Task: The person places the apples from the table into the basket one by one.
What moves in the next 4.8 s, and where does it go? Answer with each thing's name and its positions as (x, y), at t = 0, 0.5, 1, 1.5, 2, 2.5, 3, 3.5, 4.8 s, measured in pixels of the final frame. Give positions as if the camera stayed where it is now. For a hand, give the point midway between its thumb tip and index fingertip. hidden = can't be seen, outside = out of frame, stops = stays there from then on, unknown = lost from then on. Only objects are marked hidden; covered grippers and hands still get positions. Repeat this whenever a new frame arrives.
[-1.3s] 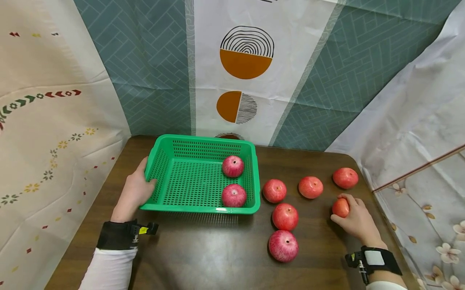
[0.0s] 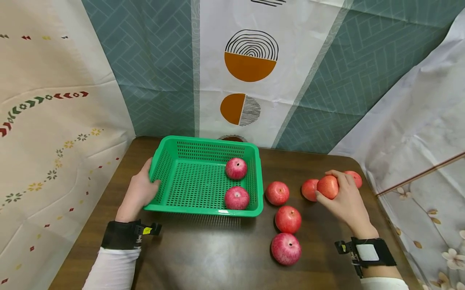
orange-red apple: (328, 187) (304, 180) (281, 172) (254, 173) (230, 177) (218, 179) (219, 179) (215, 180) (215, 184)
right hand: (322, 184) (296, 177) (274, 170) (246, 172) (221, 177) (209, 182) (210, 183) (208, 184) (208, 189)

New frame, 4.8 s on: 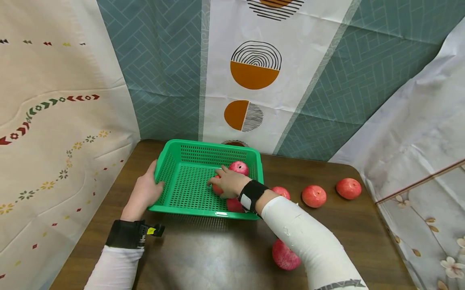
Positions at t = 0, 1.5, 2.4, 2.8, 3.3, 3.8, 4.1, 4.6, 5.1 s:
right hand: (211, 191) (213, 182) (275, 185) (293, 193) (306, 205) (310, 213) (312, 217) (309, 222) (304, 228)

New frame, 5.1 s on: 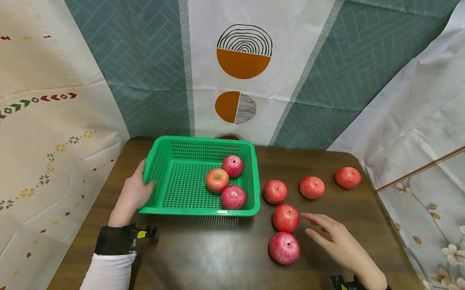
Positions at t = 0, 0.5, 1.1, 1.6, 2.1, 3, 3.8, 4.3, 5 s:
large dark pink-red apple: (284, 248) (284, 248) (283, 248) (282, 248) (281, 249) (280, 247) (279, 230) (267, 198) (227, 166)
right hand: (301, 223) (289, 235) (278, 245) (273, 245) (271, 247) (270, 246) (268, 230) (258, 198) (219, 167)

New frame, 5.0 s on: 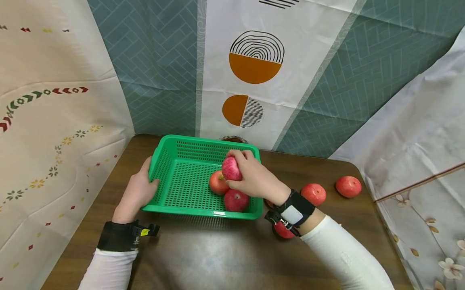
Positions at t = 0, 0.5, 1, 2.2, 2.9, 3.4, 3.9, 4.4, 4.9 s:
large dark pink-red apple: (232, 168) (219, 153) (210, 152) (202, 164) (204, 166) (206, 165) stops
right hand: (225, 170) (214, 154) (205, 152) (197, 163) (198, 164) (199, 161) (206, 160) (240, 163) (273, 184)

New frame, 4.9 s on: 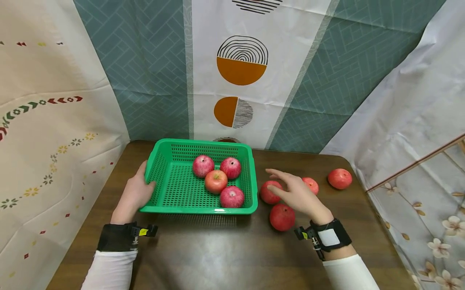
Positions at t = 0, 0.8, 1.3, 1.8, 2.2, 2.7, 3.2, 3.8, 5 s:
bright red apple: (282, 217) (281, 216) (279, 216) (279, 218) (279, 219) (278, 219) (278, 216) (268, 194) (206, 191)
right hand: (265, 180) (272, 215) (271, 216) (271, 217) (271, 220) (270, 218) (272, 214) (260, 192) (198, 189)

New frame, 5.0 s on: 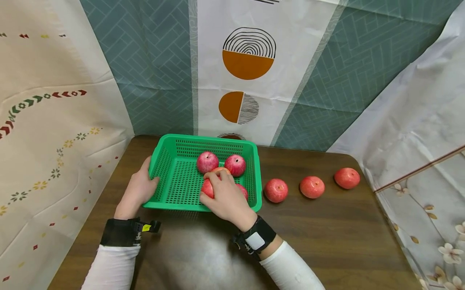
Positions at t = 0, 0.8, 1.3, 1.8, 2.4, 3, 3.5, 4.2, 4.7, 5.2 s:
bright red apple: (209, 188) (200, 192) (199, 193) (198, 193) (197, 193) (198, 193) (202, 194) stops
right hand: (201, 186) (192, 192) (191, 192) (190, 189) (189, 188) (189, 188) (190, 188) (250, 172) (281, 178) (268, 187)

